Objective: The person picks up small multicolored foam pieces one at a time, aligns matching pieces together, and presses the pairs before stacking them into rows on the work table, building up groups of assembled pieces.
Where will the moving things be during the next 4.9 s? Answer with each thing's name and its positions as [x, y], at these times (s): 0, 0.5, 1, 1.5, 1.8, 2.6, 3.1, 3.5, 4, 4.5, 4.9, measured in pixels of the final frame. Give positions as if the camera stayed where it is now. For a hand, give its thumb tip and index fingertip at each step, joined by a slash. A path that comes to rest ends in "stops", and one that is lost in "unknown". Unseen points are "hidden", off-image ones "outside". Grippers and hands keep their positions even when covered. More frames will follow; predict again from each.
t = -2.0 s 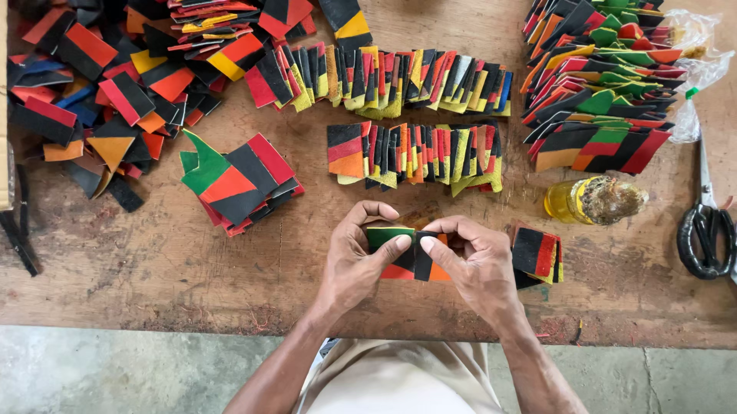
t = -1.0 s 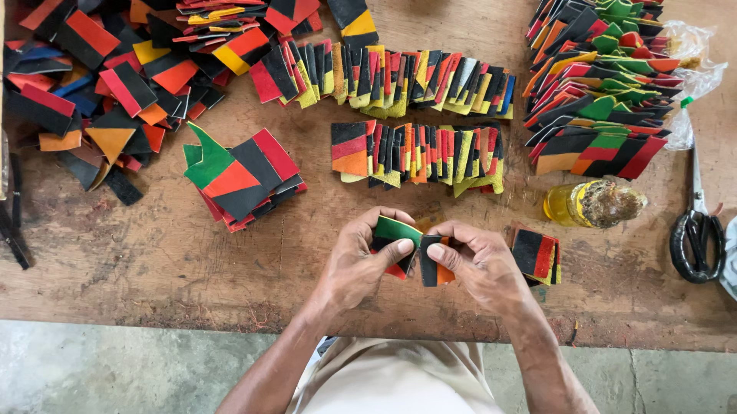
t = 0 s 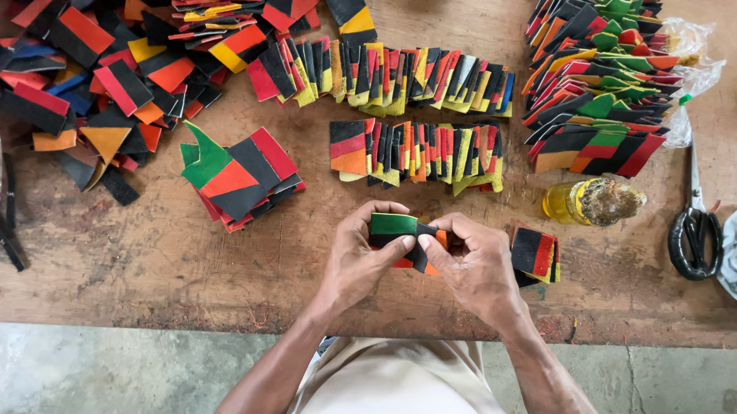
green, black and red foam piece: [393, 238] [393, 231] [393, 233] [393, 231] [395, 232] [396, 228] [371, 236] [252, 183] [280, 198] [244, 223] [253, 217]
black and orange foam piece: [432, 248] [433, 236] [435, 237] [436, 234] [438, 234] [436, 230] [414, 235] [304, 167] [316, 180] [284, 195] [279, 196]
stack of green-tipped multicolored foam pieces: [241, 177] [241, 177] [241, 177] [241, 177] [241, 177] [241, 177] [241, 177] [241, 177] [271, 180] [235, 188] [236, 177]
left hand: [414, 239]/[408, 211] [409, 250]/[405, 218] [409, 250]/[405, 221] [410, 255]/[407, 218] [413, 256]/[409, 219] [423, 242]/[424, 227] [394, 232]/[396, 225] [245, 183]/[211, 168] [287, 215]/[211, 173] [278, 220]/[180, 159] [285, 215]/[178, 160]
right hand: [425, 242]/[429, 231] [432, 251]/[422, 236] [433, 250]/[425, 235] [429, 259]/[424, 235] [429, 258]/[423, 236] [429, 245]/[425, 228] [409, 251]/[403, 236] [315, 181]/[321, 157] [307, 209]/[312, 151] [283, 217]/[246, 128] [275, 219]/[247, 115]

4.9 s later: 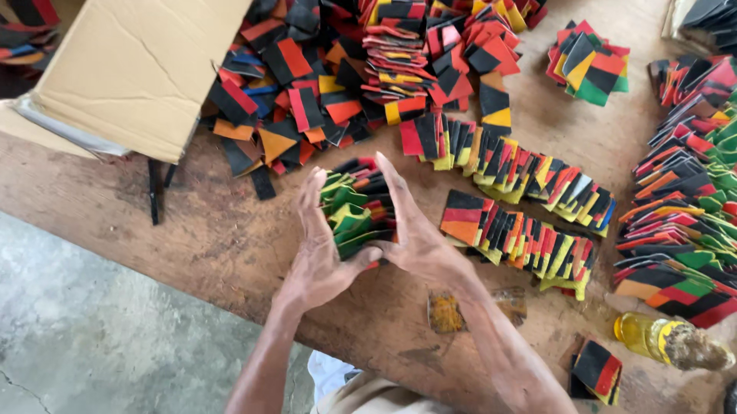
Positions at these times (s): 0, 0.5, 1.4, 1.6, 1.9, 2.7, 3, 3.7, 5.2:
green, yellow and brown foam piece: hidden hidden hidden hidden hidden [553, 367] [544, 383] [499, 344] [427, 288]
black foam piece with red stripe: [597, 368] [597, 368] [597, 368] [597, 368] [597, 369] [576, 353] [562, 346] [527, 328] [484, 309]
left hand: [374, 251]/[318, 178] [374, 279]/[338, 194] [422, 284]/[407, 249] [501, 329]/[528, 314] [564, 372]/[586, 347] [528, 353]/[565, 353] [518, 366]/[546, 369] [476, 354]/[498, 343] [446, 326]/[441, 291]
right hand: [364, 252]/[381, 159] [392, 268]/[381, 181] [460, 306]/[472, 257] [570, 343]/[574, 312] [596, 390]/[612, 360] [564, 370]/[571, 355] [562, 368]/[569, 355] [522, 342]/[508, 320] [495, 323]/[495, 309]

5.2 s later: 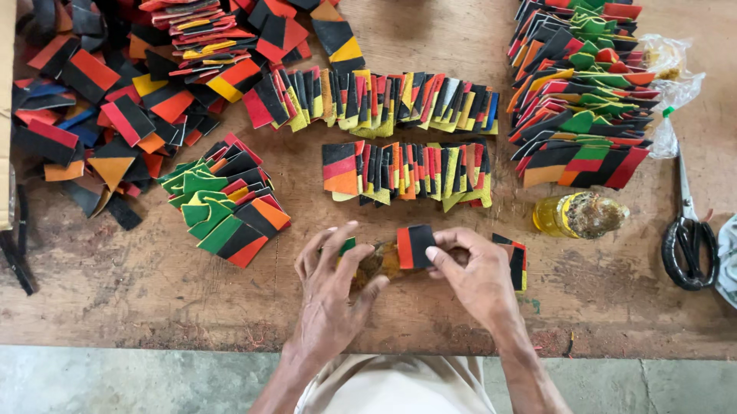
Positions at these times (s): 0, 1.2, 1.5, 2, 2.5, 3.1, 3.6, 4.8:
green, yellow and brown foam piece: [348, 250] [324, 264] [324, 264] [324, 264] [322, 265] [326, 264] [327, 262] [358, 270]
black foam piece with red stripe: [416, 247] [412, 263] stops
left hand: [379, 278]/[363, 247] [403, 296]/[408, 263] [407, 295]/[411, 263] [405, 295]/[410, 266] [405, 294]/[410, 265] [399, 294]/[413, 257] [395, 286]/[400, 229] [365, 303]/[363, 264]
right hand: [434, 256]/[433, 243] [453, 267]/[447, 245] [453, 269]/[446, 247] [490, 257]/[482, 237] [485, 260]/[480, 239] [419, 286]/[424, 248] [420, 285]/[422, 246] [408, 291]/[403, 247]

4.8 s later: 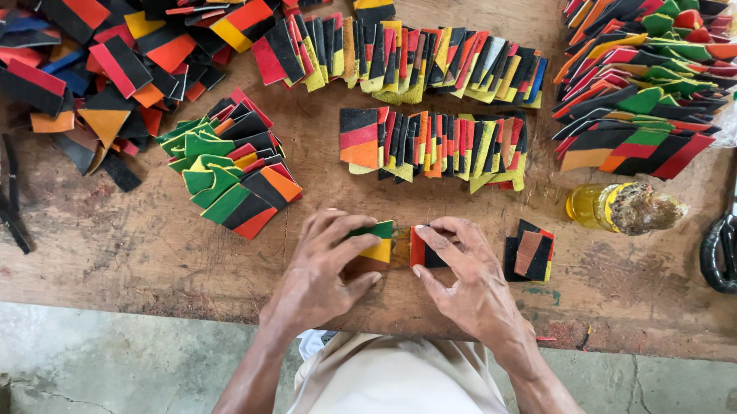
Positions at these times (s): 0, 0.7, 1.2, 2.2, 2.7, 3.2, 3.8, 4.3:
green, yellow and brown foam piece: [371, 247] [389, 247] [389, 247] [388, 250] [382, 245] [389, 246] stops
left hand: [376, 281]/[376, 242] [393, 279]/[395, 234] [393, 282]/[396, 234] [366, 297]/[356, 204] [379, 279]/[379, 222] [382, 281]/[384, 224] [383, 283]/[386, 225] [383, 293]/[378, 208]

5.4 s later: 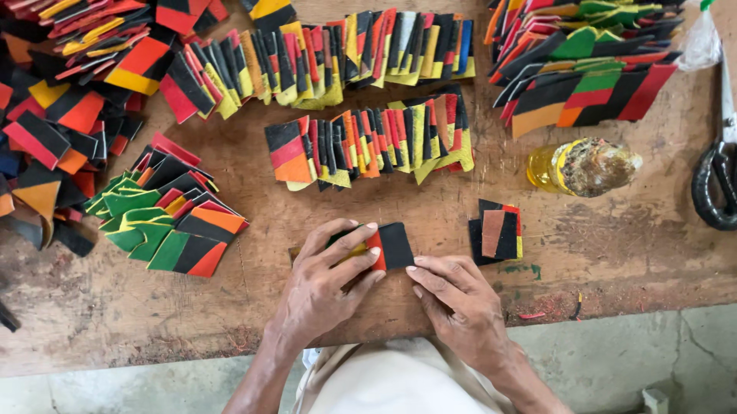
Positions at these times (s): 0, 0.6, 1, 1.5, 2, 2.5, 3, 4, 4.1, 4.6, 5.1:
left hand: [378, 275]/[373, 254] [370, 276]/[373, 248] [374, 272]/[378, 244] [378, 271]/[382, 243] [377, 271]/[383, 244] [376, 279]/[373, 230] [345, 291]/[337, 237] [346, 283]/[344, 239] [346, 282]/[344, 240] [346, 284]/[344, 242] [351, 289]/[348, 247]
right hand: [418, 290]/[413, 270] [416, 294]/[414, 282] [416, 293]/[414, 280] [416, 293]/[414, 280] [416, 292]/[416, 281] [397, 261]/[392, 232] [395, 265]/[385, 234] stops

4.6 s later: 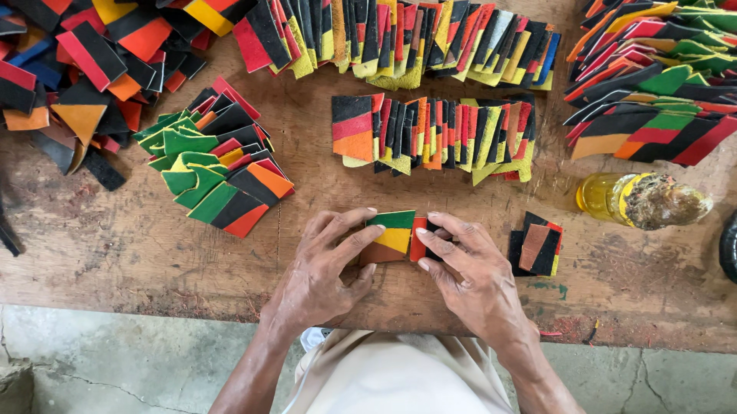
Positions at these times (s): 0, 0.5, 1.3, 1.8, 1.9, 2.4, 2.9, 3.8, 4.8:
left hand: [369, 271]/[379, 229] [373, 277]/[382, 234] [351, 283]/[356, 200] [352, 280]/[353, 196] [352, 280]/[353, 196] [353, 278]/[354, 199] [352, 276]/[353, 200] [404, 269]/[412, 244] [407, 268]/[418, 241]
right hand: [424, 265]/[421, 232] [423, 264]/[420, 233] [426, 264]/[422, 231] [427, 263]/[423, 230] [426, 263]/[423, 231] [427, 262]/[424, 232] [425, 263]/[421, 231] [492, 252]/[503, 222] [427, 267]/[425, 231]

